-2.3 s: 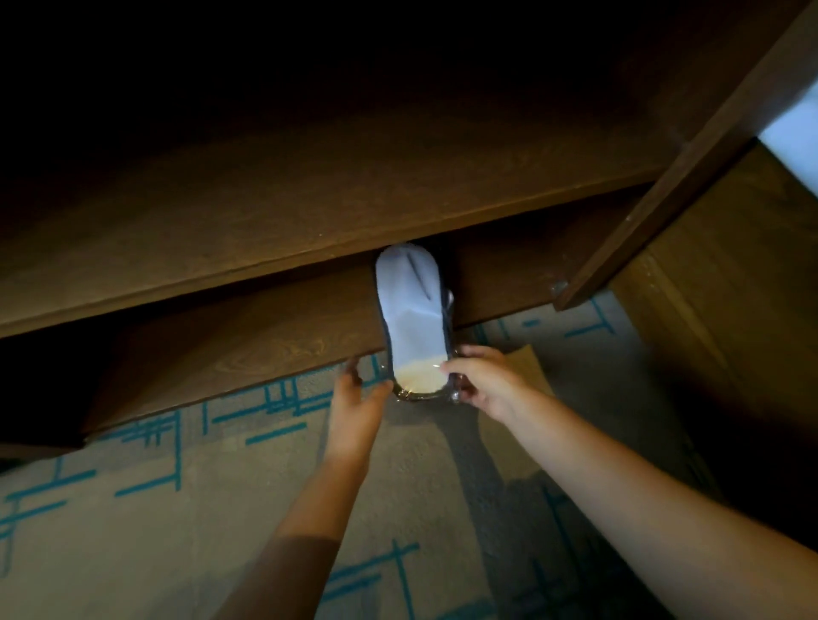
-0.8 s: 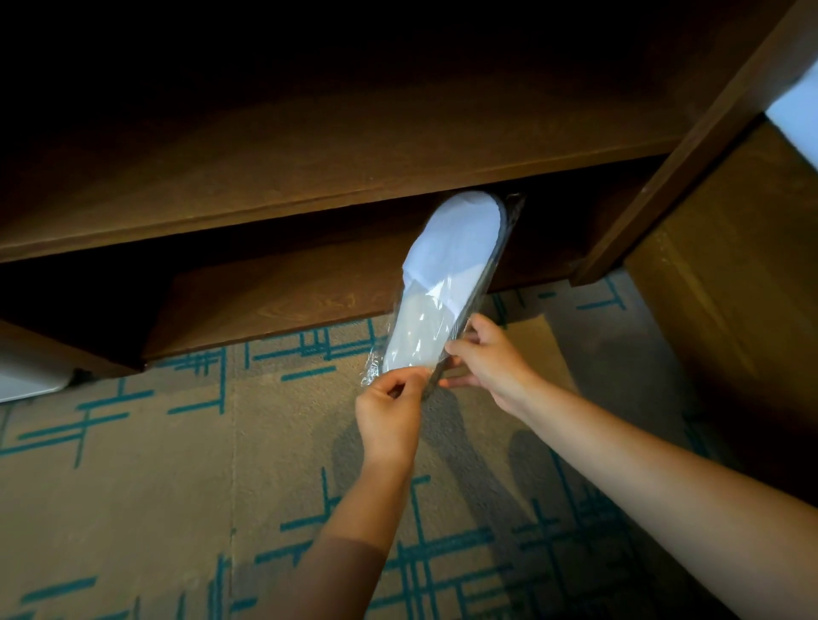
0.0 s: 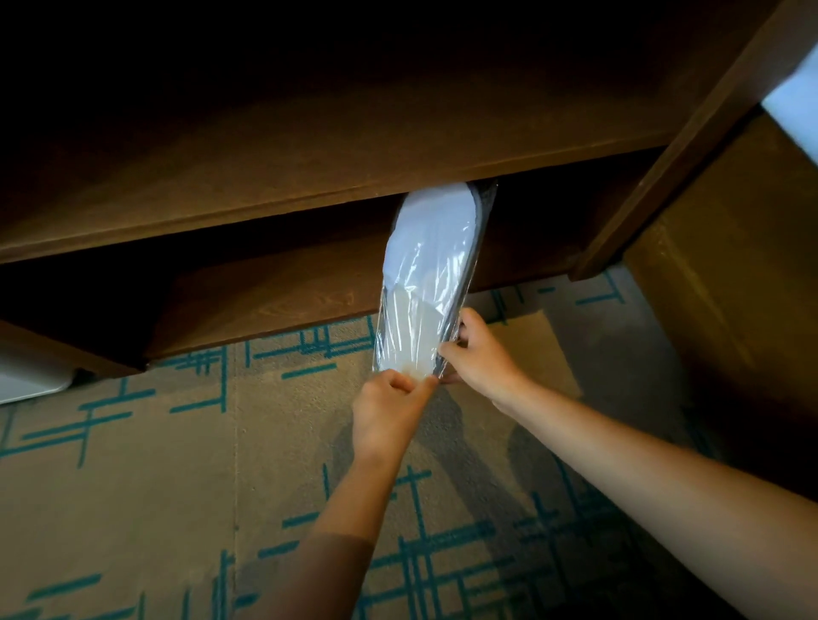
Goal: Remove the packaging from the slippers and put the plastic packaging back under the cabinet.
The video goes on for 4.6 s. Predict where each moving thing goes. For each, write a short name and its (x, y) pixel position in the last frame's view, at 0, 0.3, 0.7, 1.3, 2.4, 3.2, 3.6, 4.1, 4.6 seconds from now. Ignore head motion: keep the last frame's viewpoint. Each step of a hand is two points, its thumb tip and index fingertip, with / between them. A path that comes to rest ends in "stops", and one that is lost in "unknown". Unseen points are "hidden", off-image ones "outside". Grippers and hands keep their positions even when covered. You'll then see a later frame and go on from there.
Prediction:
white slipper with grey trim: (426, 277) (432, 288) (449, 278) (433, 283) (442, 318) (447, 298) (452, 296) (460, 344) (361, 361)
clear plastic packaging: (427, 283) (433, 293) (448, 286) (435, 292) (442, 326) (441, 319) (454, 302) (474, 345) (460, 347)
left hand: (436, 371)/(423, 388) (419, 379)/(419, 390) (407, 390)/(417, 394) (418, 376)/(412, 376) (406, 393)/(413, 398) (355, 382)/(362, 376) (405, 372)/(405, 367) (382, 409)/(389, 405) (267, 394)/(269, 385)
right hand: (436, 343)/(433, 318) (441, 340)/(438, 315) (457, 327)/(452, 308) (448, 329)/(442, 308) (435, 363)/(449, 332) (446, 334)/(455, 312) (438, 334)/(453, 312) (528, 305)/(519, 310) (555, 346)/(553, 351)

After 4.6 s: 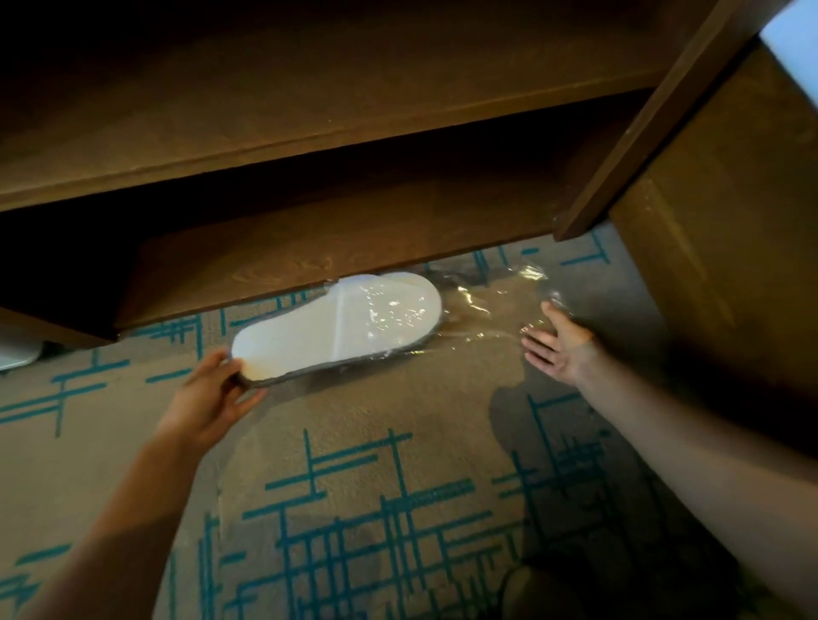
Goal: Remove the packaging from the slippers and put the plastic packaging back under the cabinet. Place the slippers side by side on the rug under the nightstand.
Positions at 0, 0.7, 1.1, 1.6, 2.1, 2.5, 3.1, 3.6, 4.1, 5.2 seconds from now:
white slipper with grey trim: (339, 327) (401, 356) (425, 376) (446, 395) (446, 395) (446, 395) (448, 394) (451, 414) (433, 447) (449, 415)
white slipper with grey trim: hidden hidden hidden hidden hidden hidden (467, 335) (467, 335) (503, 393) (635, 382)
clear plastic packaging: (441, 311) (472, 292) (507, 217) (419, 246) (405, 236) (412, 230) (436, 212) stops
left hand: (242, 362)/(242, 352) (341, 431)/(343, 413) (370, 451)/(370, 443) (355, 306)/(368, 315) (383, 257)/(342, 213) (404, 270)/(400, 237) (418, 232)/(406, 215) (446, 439)/(454, 365) (442, 468)/(424, 386) (461, 435)/(427, 405)
right hand: (536, 308)/(535, 313) (468, 312)/(488, 306) (510, 250)/(537, 233) (451, 249)/(463, 219) (423, 286)/(415, 252) (434, 276)/(419, 241) (467, 351)/(467, 307) (474, 364)/(476, 329) (510, 397)/(512, 360) (534, 387)/(525, 381)

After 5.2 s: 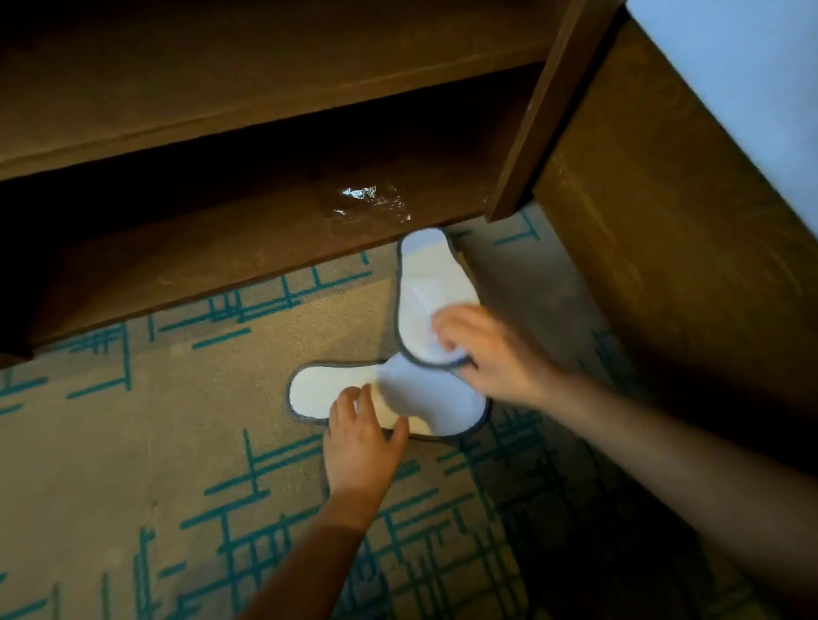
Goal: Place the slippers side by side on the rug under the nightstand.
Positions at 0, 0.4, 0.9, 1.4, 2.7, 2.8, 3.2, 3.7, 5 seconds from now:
white slipper with grey trim: (387, 398) (391, 393) (413, 377) (432, 382) (474, 375) (456, 390) (464, 342) (468, 344) (482, 327)
white slipper with grey trim: (435, 299) (455, 323) (494, 350) (504, 343) (500, 308) (512, 333) (555, 375) (524, 412) (558, 401)
left hand: (400, 416)/(367, 390) (428, 415)/(394, 393) (402, 379)/(406, 351) (438, 455)/(443, 372) (407, 442)/(426, 397) (404, 421)/(413, 381) (370, 415)/(415, 366) (417, 453)/(431, 390) (456, 445)/(462, 388)
right hand: (460, 358)/(449, 352) (454, 377)/(447, 319) (480, 369)/(473, 333) (497, 344)/(503, 334) (481, 298)/(490, 297) (494, 330)/(502, 329) (516, 390)/(517, 389) (513, 409)/(507, 397) (458, 432)/(508, 370)

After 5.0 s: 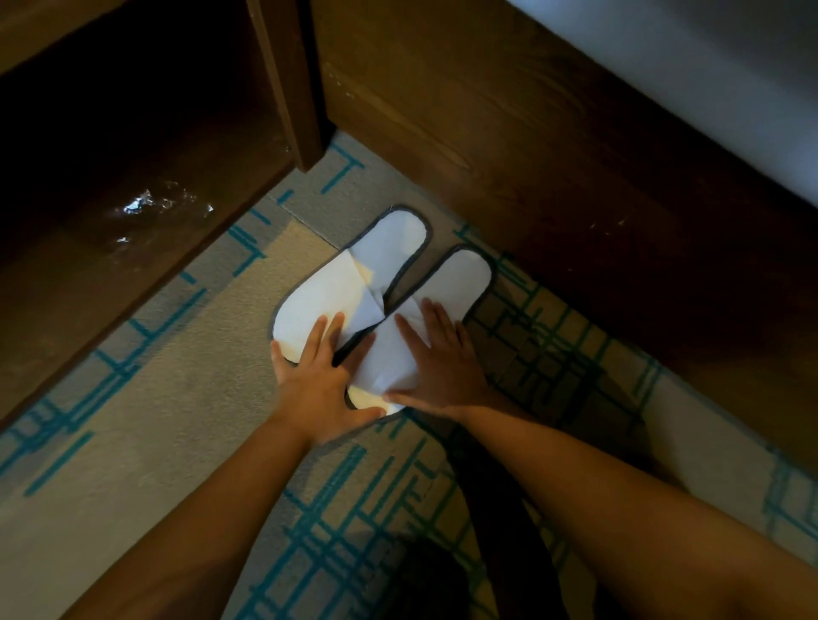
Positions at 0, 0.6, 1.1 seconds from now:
left hand: (384, 409)/(366, 350) (373, 396)/(337, 330) (366, 395)/(332, 331)
right hand: (383, 393)/(398, 310) (382, 393)/(396, 310) (391, 362)/(403, 309)

